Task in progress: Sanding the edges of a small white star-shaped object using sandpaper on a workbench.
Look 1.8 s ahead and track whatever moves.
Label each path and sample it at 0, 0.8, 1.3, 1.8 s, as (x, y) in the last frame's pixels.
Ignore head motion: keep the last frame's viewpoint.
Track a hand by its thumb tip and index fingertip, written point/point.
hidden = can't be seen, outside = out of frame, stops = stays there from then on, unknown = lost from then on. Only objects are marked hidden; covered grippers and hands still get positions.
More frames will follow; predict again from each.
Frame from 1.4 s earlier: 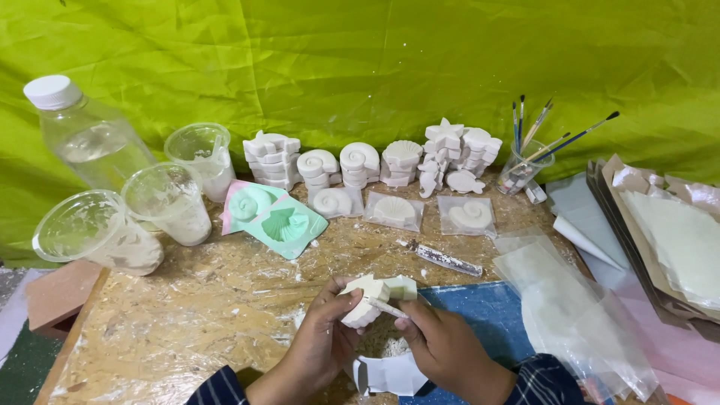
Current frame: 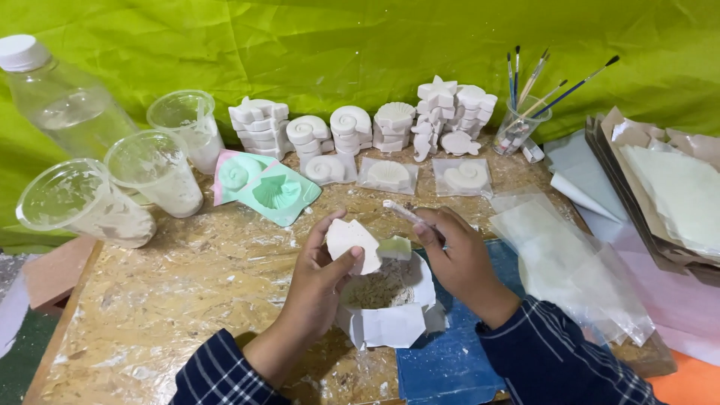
thin white sanding stick: (405, 214) (389, 231) (385, 233) (381, 244)
left hand: (358, 251)/(342, 211) (367, 268)/(339, 223) (373, 270)/(351, 221) (361, 262)/(346, 209)
right hand: (419, 229)/(412, 221) (407, 238)/(397, 228) (406, 241)/(396, 231) (401, 252)/(387, 237)

